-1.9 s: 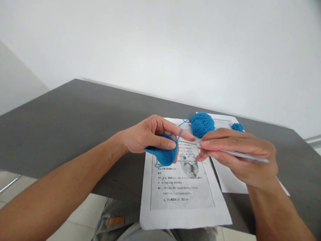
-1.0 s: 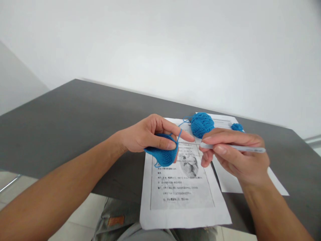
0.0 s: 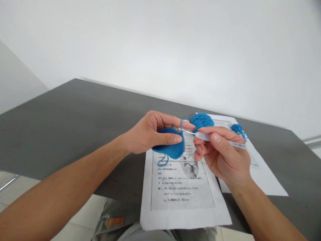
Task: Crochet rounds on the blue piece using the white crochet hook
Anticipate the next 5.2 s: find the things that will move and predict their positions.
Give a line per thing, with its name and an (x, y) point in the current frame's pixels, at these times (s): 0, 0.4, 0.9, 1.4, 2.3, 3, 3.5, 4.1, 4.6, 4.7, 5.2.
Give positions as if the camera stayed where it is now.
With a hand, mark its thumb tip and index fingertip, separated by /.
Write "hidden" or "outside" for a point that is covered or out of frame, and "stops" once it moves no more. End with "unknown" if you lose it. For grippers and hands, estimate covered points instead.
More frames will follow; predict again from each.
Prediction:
white crochet hook: (211, 138) (213, 138) (216, 139) (222, 142) (217, 137) (230, 146) (233, 149) (230, 149) (225, 150) stops
blue crocheted piece: (171, 145) (171, 144) (170, 146) (170, 146) (171, 148) (172, 147) (172, 145) (172, 145) (172, 142) (172, 142) (172, 138)
left hand: (190, 141)/(197, 129) (191, 141)/(197, 130) (190, 142)/(197, 132) (188, 142)/(194, 131) (185, 147)/(196, 135) (185, 145)/(195, 124) (184, 145)/(195, 125) (184, 145)/(194, 124) (183, 138)/(190, 119) (183, 137)/(190, 118) (184, 132)/(187, 111)
right hand: (210, 136)/(205, 131) (214, 137)/(207, 131) (216, 138)/(209, 134) (216, 139)/(210, 135) (226, 122)/(209, 140) (218, 141)/(216, 137) (211, 143)/(213, 137) (208, 144)/(210, 138) (202, 144)/(200, 139) (201, 143)/(198, 140) (202, 144)/(199, 137)

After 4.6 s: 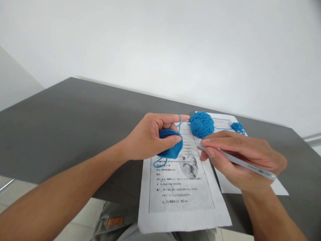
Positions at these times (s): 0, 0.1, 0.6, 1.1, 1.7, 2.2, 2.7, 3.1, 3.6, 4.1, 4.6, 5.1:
white crochet hook: (227, 156) (224, 155) (224, 155) (224, 155) (224, 153) (225, 154) (226, 153) (225, 153) (222, 152) (212, 140) (211, 138) (211, 137)
left hand: (181, 140)/(190, 119) (182, 140)/(189, 119) (183, 135)/(186, 112) (182, 135)/(186, 111) (182, 135)/(186, 112) (180, 136)/(186, 112) (179, 136)/(186, 113) (180, 136)/(187, 114) (179, 137)/(188, 116) (181, 135)/(185, 110) (181, 135)/(184, 106) (182, 135)/(181, 103)
right hand: (202, 147)/(200, 144) (201, 146)/(198, 145) (202, 148)/(199, 142) (202, 148)/(201, 142) (203, 147)/(202, 140) (206, 145)/(203, 139) (205, 145)/(202, 139) (203, 145)/(201, 140) (200, 144)/(197, 138) (208, 138)/(202, 130) (211, 136)/(203, 128) (212, 135)/(204, 128)

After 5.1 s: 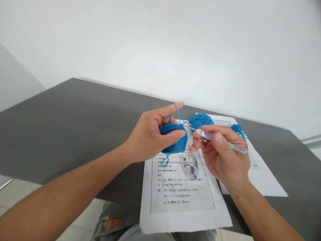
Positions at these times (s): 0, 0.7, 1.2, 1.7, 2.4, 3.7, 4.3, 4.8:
white crochet hook: (214, 137) (208, 138) (208, 136) (207, 135) (210, 133) (215, 134) stops
left hand: (185, 135)/(183, 104) (190, 135)/(188, 111) (190, 134)/(182, 102) (191, 137)/(183, 101) (191, 136)/(196, 124) (193, 136)/(183, 103) (194, 139)/(184, 107) (192, 138)/(185, 106)
right hand: (214, 135)/(206, 128) (206, 140)/(203, 128) (207, 139)/(203, 127) (210, 138)/(205, 126) (216, 135)/(208, 125) (216, 130)/(208, 127) (215, 132)/(208, 126) (217, 131)/(209, 129)

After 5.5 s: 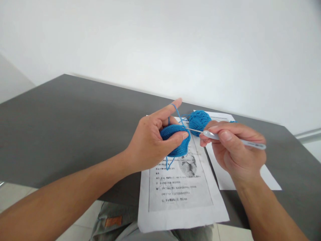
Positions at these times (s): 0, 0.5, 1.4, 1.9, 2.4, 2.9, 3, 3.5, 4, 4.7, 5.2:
white crochet hook: (223, 139) (225, 139) (222, 138) (217, 139) (217, 138) (220, 140) (220, 140) (221, 142) (215, 138) (221, 140) (222, 142)
left hand: (186, 134)/(183, 101) (185, 133)/(181, 100) (184, 132)/(182, 98) (183, 129)/(181, 95) (184, 132)/(181, 99) (180, 130)/(179, 97) (178, 130)/(179, 97) (179, 130)/(179, 98) (182, 129)/(179, 97) (182, 130)/(180, 99) (180, 128)/(179, 96)
right hand: (220, 133)/(212, 130) (220, 133)/(215, 130) (220, 133)/(213, 130) (217, 131)/(204, 129) (217, 131)/(210, 131) (214, 133)/(211, 131) (214, 133)/(210, 131) (211, 135)/(212, 130) (208, 136)/(207, 128) stops

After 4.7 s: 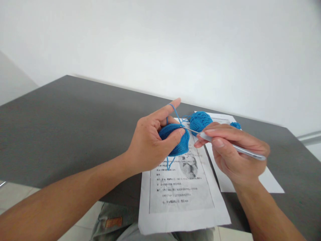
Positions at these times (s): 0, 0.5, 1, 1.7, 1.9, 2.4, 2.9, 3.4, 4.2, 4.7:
white crochet hook: (222, 143) (223, 144) (221, 149) (212, 162) (213, 155) (214, 152) (200, 164) (206, 167) (194, 182) (204, 174)
blue crocheted piece: (175, 140) (174, 139) (174, 138) (172, 134) (172, 134) (171, 133) (175, 138) (175, 146) (171, 145) (164, 145)
left hand: (182, 132)/(181, 100) (180, 129)/(180, 97) (178, 128)/(179, 97) (177, 125)/(178, 95) (177, 125)/(175, 91) (178, 124)/(180, 95) (189, 133)/(176, 95) (191, 137)/(185, 96) (194, 133)/(186, 86) (190, 130)/(189, 88)
right hand: (210, 139)/(209, 133) (208, 138)/(209, 131) (202, 140)/(203, 134) (189, 150)/(183, 143) (191, 148)/(188, 139) (195, 141)/(194, 133) (186, 151)/(183, 143) (188, 153)/(187, 149) (183, 158)/(171, 153) (185, 161)/(181, 150)

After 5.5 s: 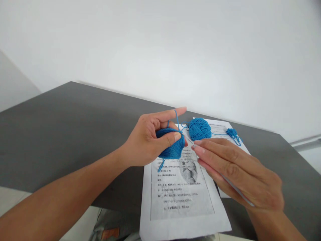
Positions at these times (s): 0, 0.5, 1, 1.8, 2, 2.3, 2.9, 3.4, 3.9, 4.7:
white crochet hook: (217, 170) (231, 175) (235, 162) (235, 169) (238, 167) (235, 167) (233, 162) (226, 155) (224, 156) (234, 165)
blue crocheted piece: (171, 144) (171, 151) (172, 153) (169, 155) (171, 157) (171, 154) (170, 158) (171, 156) (170, 157) (169, 158)
left hand: (186, 136)/(185, 109) (187, 148)/(195, 119) (190, 145)/(196, 120) (189, 149)/(198, 127) (192, 152)/(202, 129) (191, 147)/(197, 126) (194, 154)/(202, 132) (195, 151)/(199, 130) (194, 151)/(200, 133) (191, 156)/(199, 143)
right hand: (201, 160)/(194, 150) (210, 164)/(197, 159) (214, 157)/(210, 146) (212, 163)/(207, 152) (213, 164)/(211, 153) (210, 162)/(207, 151) (222, 161)/(216, 152) (219, 154)/(211, 146) (217, 159)/(213, 150) (213, 165)/(210, 158)

